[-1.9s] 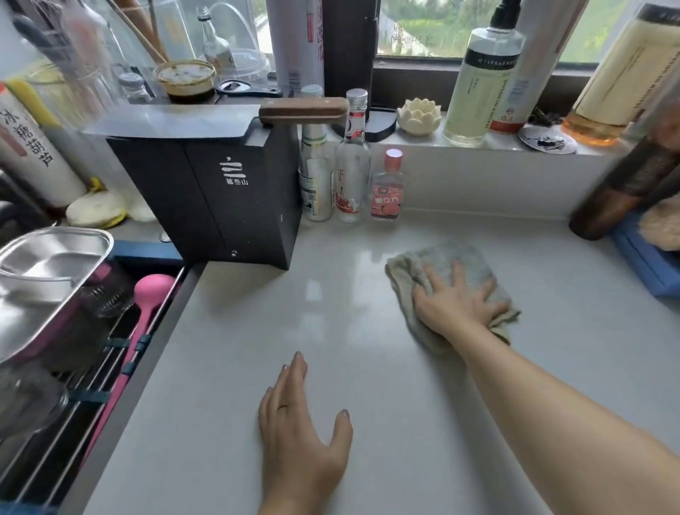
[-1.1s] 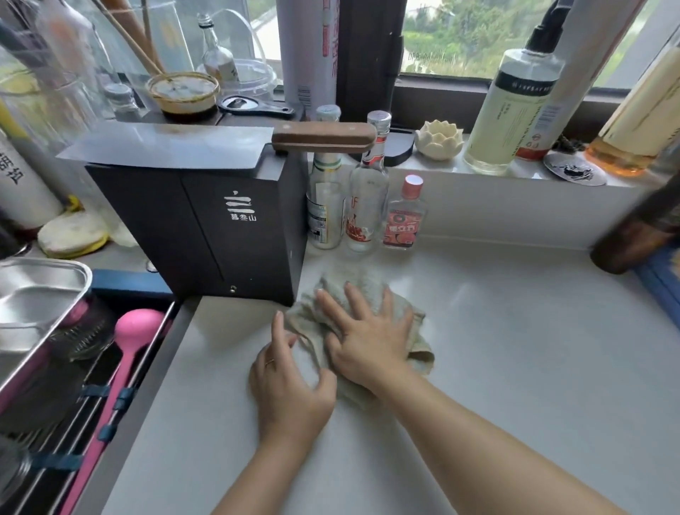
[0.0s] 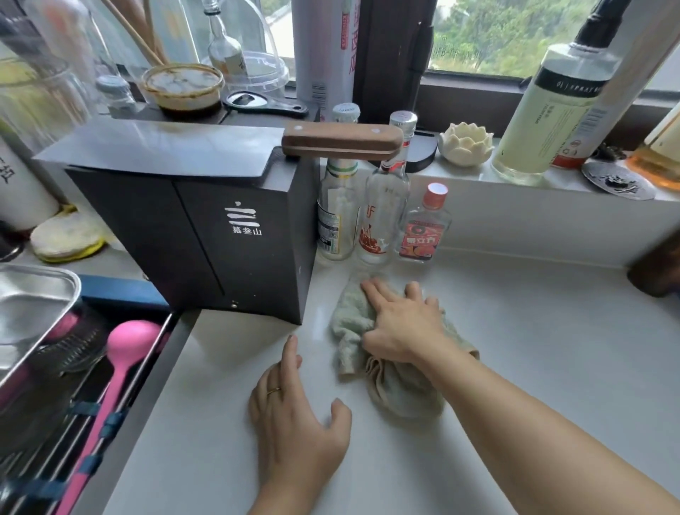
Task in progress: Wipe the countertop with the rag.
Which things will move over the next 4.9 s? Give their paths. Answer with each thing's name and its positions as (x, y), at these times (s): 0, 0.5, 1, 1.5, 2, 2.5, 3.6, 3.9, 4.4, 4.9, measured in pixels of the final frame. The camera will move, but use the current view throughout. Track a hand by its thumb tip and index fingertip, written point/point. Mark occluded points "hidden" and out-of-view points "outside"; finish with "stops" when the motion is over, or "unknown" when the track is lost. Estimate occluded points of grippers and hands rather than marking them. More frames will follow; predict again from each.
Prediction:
gray-green rag: (395, 345) (399, 366) (590, 391) outside outside outside outside outside outside outside
left hand: (339, 404)/(293, 337) (346, 407)/(296, 334) (346, 405)/(293, 336) (331, 409)/(297, 345) (513, 495)/(451, 392) outside outside outside outside outside
right hand: (367, 333)/(362, 276) (368, 336)/(367, 290) (540, 347)/(561, 314) (643, 504)/(668, 449) outside outside outside outside outside (316, 499)/(318, 421)

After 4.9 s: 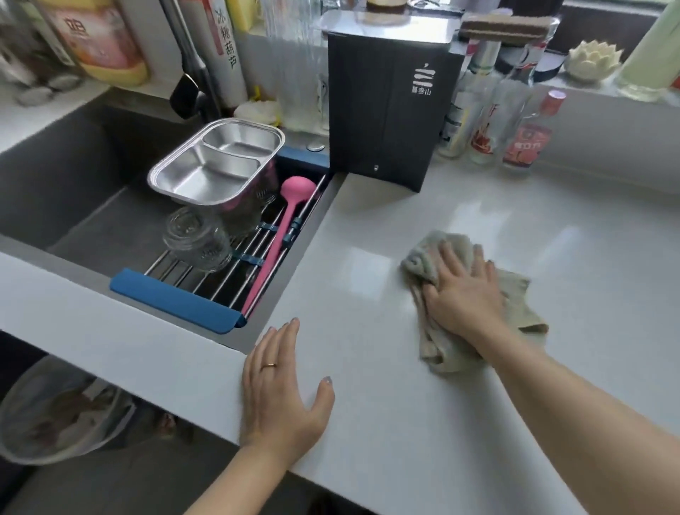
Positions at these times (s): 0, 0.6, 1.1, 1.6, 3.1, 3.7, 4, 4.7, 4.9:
gray-green rag: (467, 303) (374, 219) (319, 363) (229, 394) outside outside (350, 395) (608, 491) outside
left hand: (327, 378)/(295, 317) (318, 361)/(269, 309) (278, 380)/(238, 326) (160, 437)/(141, 360) outside/(487, 489) outside/(314, 436) (259, 414)/(234, 341) (481, 421)/(469, 350) (588, 434)/(574, 368)
right hand: (427, 281)/(432, 244) (341, 208)/(343, 188) (249, 366)/(258, 313) (156, 415)/(156, 352) outside outside/(409, 405) (274, 366)/(332, 294) (537, 448)/(568, 388) outside

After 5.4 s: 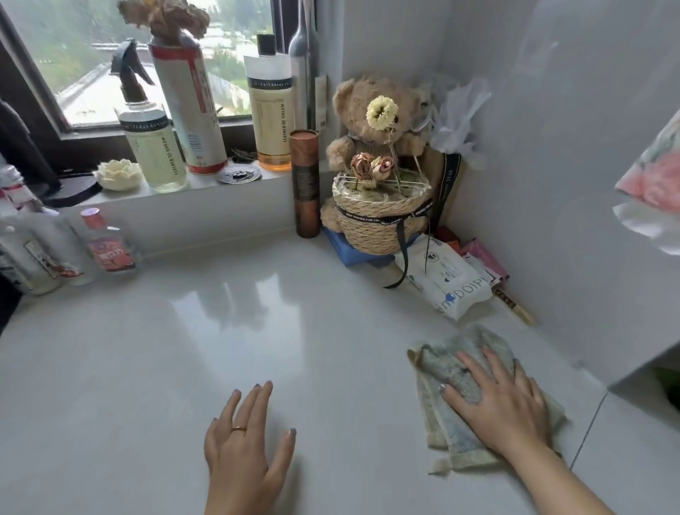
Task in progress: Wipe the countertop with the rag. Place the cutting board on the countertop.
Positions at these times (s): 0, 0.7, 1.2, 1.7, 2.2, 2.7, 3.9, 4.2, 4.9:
left hand: (292, 435)/(270, 386) (276, 452)/(273, 395) outside unknown
right hand: (444, 385)/(458, 346) (368, 457)/(397, 407) unknown

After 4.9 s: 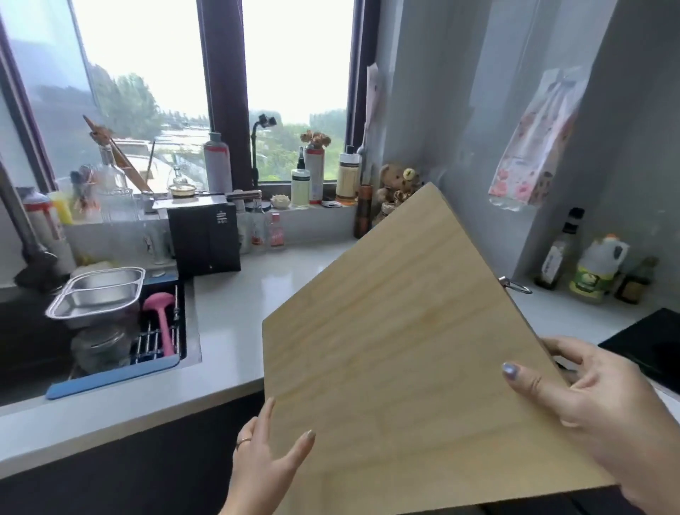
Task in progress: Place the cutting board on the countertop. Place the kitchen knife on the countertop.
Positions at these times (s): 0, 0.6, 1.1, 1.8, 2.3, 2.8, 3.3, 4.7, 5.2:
rectangular wooden cutting board: (414, 377) (365, 286) (334, 296) (328, 302) (323, 308) (321, 304) (318, 292) stops
cleaver with wooden handle: (208, 199) (208, 199) (208, 199) (208, 199) (208, 199) (208, 199) (208, 199) (342, 240) (409, 267)
left hand: (314, 432)/(274, 392) (295, 304)/(265, 310) (282, 307)/(247, 312) (292, 310)/(253, 326) (292, 316)/(251, 330) (282, 305)/(250, 297) (266, 283)/(238, 271) (306, 293)/(291, 286) (345, 287)/(328, 278)
right hand: (498, 381)/(498, 347) (431, 258)/(429, 259) (390, 275)/(389, 278) (384, 288)/(387, 293) (381, 300)/(383, 302) (368, 289)/(372, 278) (280, 227)/(278, 221) (359, 261)/(362, 252) (422, 290)/(430, 288)

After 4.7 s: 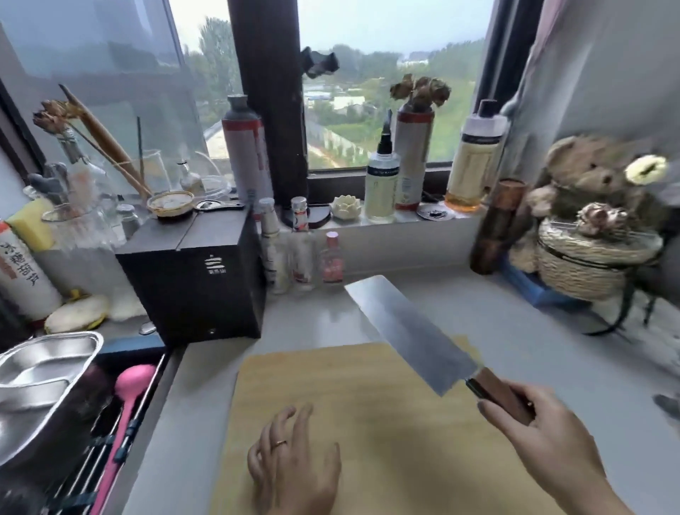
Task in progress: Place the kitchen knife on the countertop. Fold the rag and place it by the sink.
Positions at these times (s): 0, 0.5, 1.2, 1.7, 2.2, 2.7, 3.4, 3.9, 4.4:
gray-green rag: (669, 406) (669, 406) (669, 406) (669, 406) outside (676, 373) hidden hidden outside
cleaver with wooden handle: (433, 350) (610, 432) (590, 435) (603, 438) (603, 438) (603, 438) hidden hidden hidden
left hand: (338, 458)/(315, 414) (427, 461)/(393, 407) (427, 474)/(391, 421) (490, 461)/(456, 401) (548, 469)/(481, 409) (548, 467)/(468, 383) unknown
right hand: (472, 405)/(482, 390) (638, 494)/(659, 483) (616, 495)/(643, 484) outside outside (669, 369)/(674, 342) unknown

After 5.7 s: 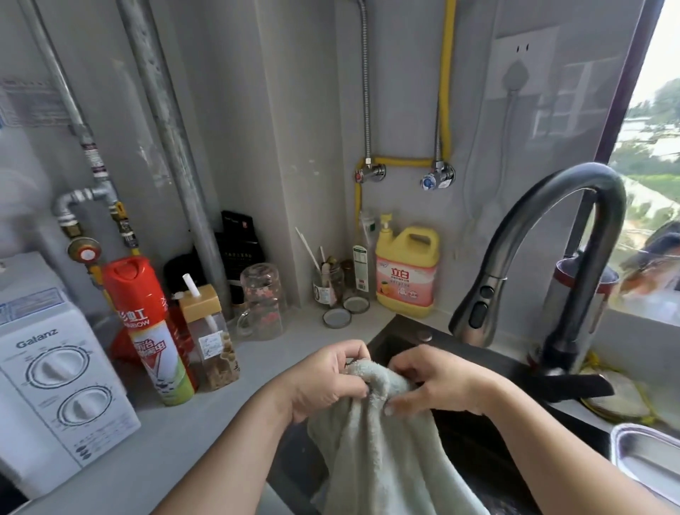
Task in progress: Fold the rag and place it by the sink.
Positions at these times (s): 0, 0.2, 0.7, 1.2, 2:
gray-green rag: (385, 446) (391, 440) (393, 429) (361, 405) (310, 358)
left hand: (369, 392)/(369, 378) (372, 387)/(365, 372) (343, 381)/(320, 391) (364, 396)/(370, 376) (276, 354)/(285, 323)
right hand: (382, 407)/(382, 390) (413, 401)/(438, 395) (432, 372)/(459, 388) (388, 410)/(370, 380) (327, 319)/(335, 310)

